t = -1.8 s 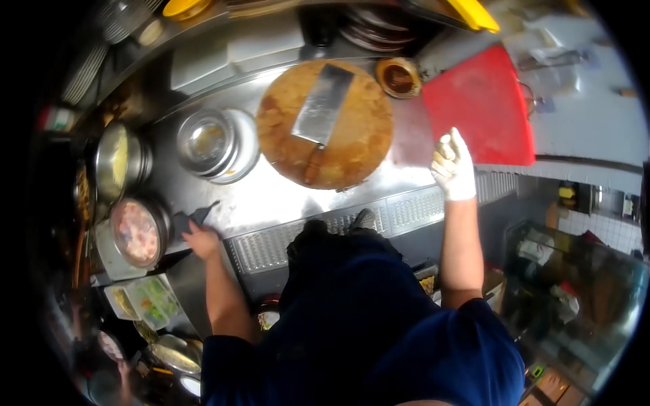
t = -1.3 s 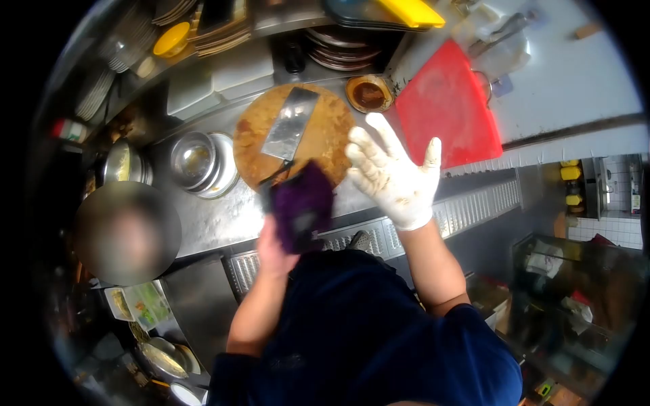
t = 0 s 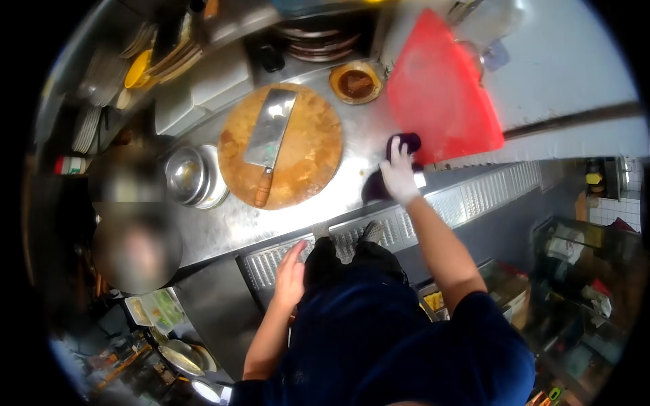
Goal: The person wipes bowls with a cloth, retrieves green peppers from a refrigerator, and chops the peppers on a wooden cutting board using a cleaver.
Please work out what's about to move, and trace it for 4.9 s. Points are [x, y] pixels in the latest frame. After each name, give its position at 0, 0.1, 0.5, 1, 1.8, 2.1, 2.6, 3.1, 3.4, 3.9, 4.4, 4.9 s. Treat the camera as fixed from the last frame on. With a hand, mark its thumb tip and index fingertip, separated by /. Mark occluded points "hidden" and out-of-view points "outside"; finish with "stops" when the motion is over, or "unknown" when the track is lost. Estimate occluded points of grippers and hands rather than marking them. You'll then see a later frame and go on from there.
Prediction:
purple cloth: [391, 171] [384, 155] [373, 167] [390, 187] [219, 258] [196, 264] [188, 244] [178, 239] [160, 213] [181, 180] [190, 200] [163, 232]
stack of steel bowls: [185, 175] [185, 175] [185, 175] [185, 175] [185, 175] [185, 175] [185, 175] [189, 175] [172, 162] [180, 133] [183, 135] [181, 161]
left hand: [302, 263]/[303, 243] [291, 265]/[292, 250] [288, 267]/[290, 259] [286, 263]/[286, 252] [219, 238]/[227, 226] [193, 250]/[200, 234] [212, 242]/[205, 229] [197, 234]/[186, 225] [179, 209]/[168, 201] [220, 182]/[208, 164] [220, 198]/[215, 191] [183, 229]/[173, 226]
right hand: [380, 161]/[396, 140] [367, 144]/[385, 123] [352, 184]/[351, 161] [381, 189]/[376, 182] [231, 221]/[207, 243] [227, 216]/[211, 238] [207, 220]/[203, 236] [204, 184]/[201, 178] [188, 165]/[187, 165] [200, 138]/[195, 136] [203, 142]/[197, 141] [202, 170]/[195, 164]

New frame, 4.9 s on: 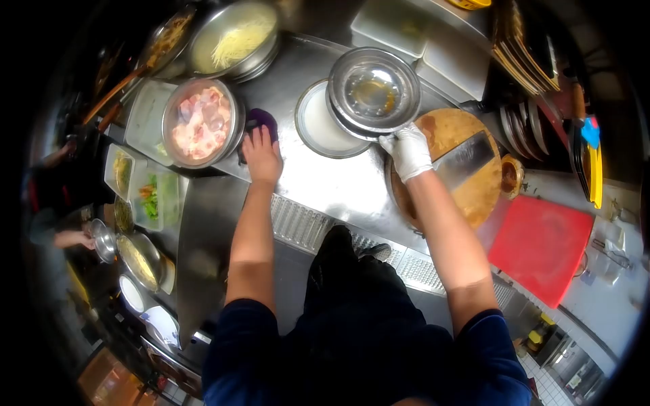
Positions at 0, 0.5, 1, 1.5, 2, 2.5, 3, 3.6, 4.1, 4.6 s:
purple cloth: [259, 128] [279, 154] [276, 163] stops
stack of steel bowls: [374, 91] [339, 102] [343, 106] stops
grey refrigerator door: hidden hidden hidden [533, 288] [533, 288] [536, 293] [542, 304] [541, 320] [527, 318] [526, 317]
left hand: [277, 142]/[266, 128] [291, 177]/[287, 157] [405, 248]/[422, 229] [457, 238]/[473, 218] [500, 318]/[503, 312] [524, 286]/[526, 282] [519, 312]/[519, 308] [508, 305]/[505, 304] [527, 265]/[523, 261] [526, 263]/[525, 255]
right hand: [394, 130]/[389, 115] [343, 141]/[346, 135] [473, 286]/[469, 279] [463, 364]/[461, 359] [465, 377]/[467, 374] [448, 383]/[445, 381] [497, 370]/[495, 367] [533, 335]/[538, 334] [542, 335]/[541, 330] [543, 336]/[542, 329]

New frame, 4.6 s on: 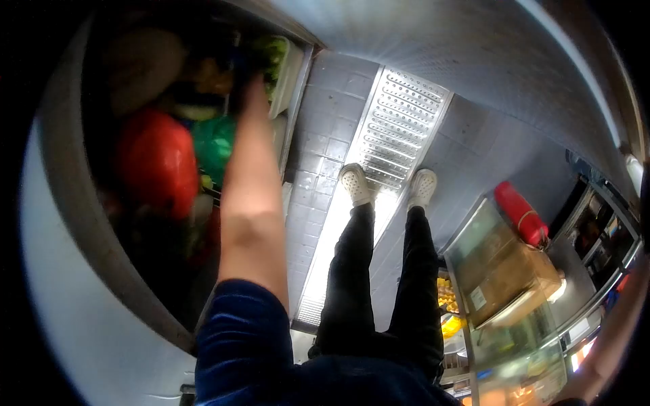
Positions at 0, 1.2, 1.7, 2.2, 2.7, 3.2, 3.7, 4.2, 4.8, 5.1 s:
grey refrigerator door: [487, 61] outside outside hidden hidden hidden hidden hidden hidden hidden
bowl of brown sauce: [193, 356] [193, 356] [193, 356] [193, 356] [193, 356] [190, 353] [193, 377] [201, 388] [183, 367] [183, 366]
large green pepper: hidden [308, 367] [307, 395] [268, 401] [225, 366] [218, 359] [226, 366] [240, 370] stops
short curved green pepper: hidden [307, 378] [314, 397] [276, 401] [235, 369] [230, 366] [228, 370] [216, 367] stops
left hand: [265, 70]/[251, 80] [341, 396]/[323, 381] outside/[322, 402] outside [255, 384]/[241, 381] [253, 381]/[239, 377] [258, 385]/[243, 383] [247, 402]/[237, 401] [237, 387]/[237, 387] [228, 387]/[229, 386]

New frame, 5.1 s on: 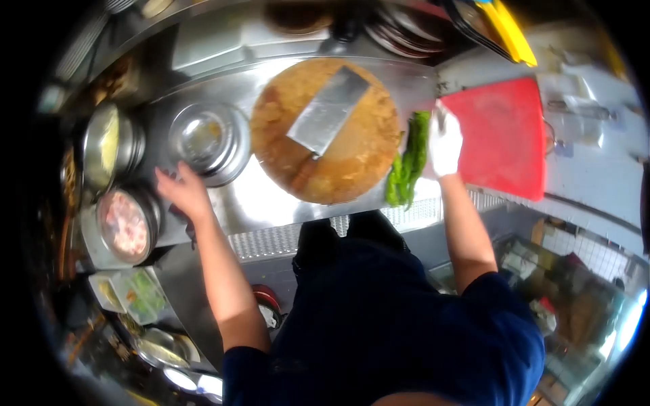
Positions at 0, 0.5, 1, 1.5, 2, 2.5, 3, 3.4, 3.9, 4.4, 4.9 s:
cleaver with wooden handle: [326, 116] [331, 111] [326, 138] [295, 144] [291, 115] [305, 123] [324, 140] [320, 140] [328, 180] [337, 168] [335, 156]
large green pepper: [417, 147] [431, 117] [453, 105] [350, 122] [347, 134] [349, 137] [350, 145] [344, 129] [343, 129] [350, 121] [354, 126]
left hand: [191, 160]/[171, 163] [323, 169]/[324, 141] [333, 191]/[315, 170] [308, 187]/[277, 167] [294, 160]/[271, 135] [308, 167]/[286, 138] [326, 186]/[307, 153] [321, 183]/[306, 150] [326, 229]/[312, 195] [341, 222]/[324, 191] [342, 205]/[323, 175]
right hand: [428, 118]/[434, 106] [410, 159]/[422, 138] [443, 123]/[454, 102] [357, 143]/[363, 111] [328, 115]/[324, 82] [328, 116]/[326, 81] [338, 115]/[340, 83] [335, 173]/[350, 135] [334, 173]/[351, 135] [338, 171]/[359, 134] [340, 168]/[359, 132]

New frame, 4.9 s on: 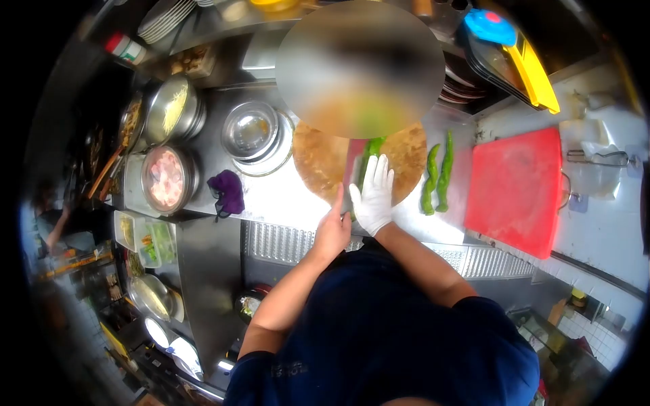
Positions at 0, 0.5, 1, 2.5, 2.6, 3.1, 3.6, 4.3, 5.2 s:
cleaver with wooden handle: [353, 175] [315, 163] [311, 158] [339, 163] [337, 164] [341, 144] [338, 159] [339, 161] [349, 133]
large green pepper: [372, 150] [368, 152] [362, 157] [390, 144] [390, 144] [390, 144] stops
left hand: [347, 217]/[337, 186] [310, 208]/[298, 176] [304, 204]/[293, 172] [298, 229]/[317, 190] [296, 233]/[315, 194] [309, 211]/[322, 173] [307, 223]/[320, 185] [310, 227]/[323, 187] [324, 198]/[334, 159]
right hand: [353, 185]/[377, 157] [377, 140]/[389, 114] [359, 139]/[361, 110] [353, 165]/[350, 164] [349, 164]/[347, 163] [352, 162]/[349, 163] [353, 161]/[350, 162] [355, 160]/[353, 162] [355, 161]/[357, 163]

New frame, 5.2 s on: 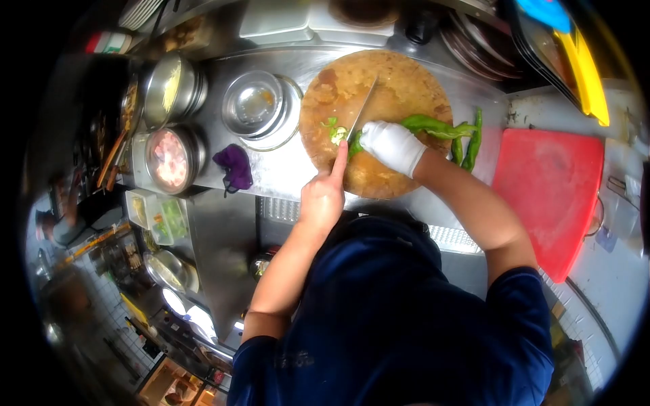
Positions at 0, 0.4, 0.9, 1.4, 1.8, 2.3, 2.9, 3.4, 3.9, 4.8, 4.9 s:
cleaver with wooden handle: [361, 113] [362, 127] [364, 128] [367, 131] [374, 123] [373, 128] [369, 142] [370, 144] [371, 145] [381, 141] [388, 138]
large green pepper: [416, 124] [418, 124] [418, 124] [436, 127] [439, 127] [439, 127] [440, 126] [440, 124] [454, 133] stops
left hand: [331, 186]/[342, 145] [329, 202]/[343, 160] [330, 204]/[343, 163] [329, 209]/[344, 167] [334, 198]/[352, 154] [330, 202]/[350, 161] [326, 214]/[345, 172] [328, 217]/[347, 176] [330, 217]/[349, 177] [335, 210]/[358, 171] [339, 204]/[362, 166]
right hand: [369, 143]/[371, 144] [372, 140]/[371, 142] [373, 142]/[373, 143] [390, 137]/[384, 137] [389, 138]/[386, 137] [388, 138]/[388, 138] [399, 139]/[393, 139] [400, 137]/[395, 138] [410, 135]/[405, 136] stops

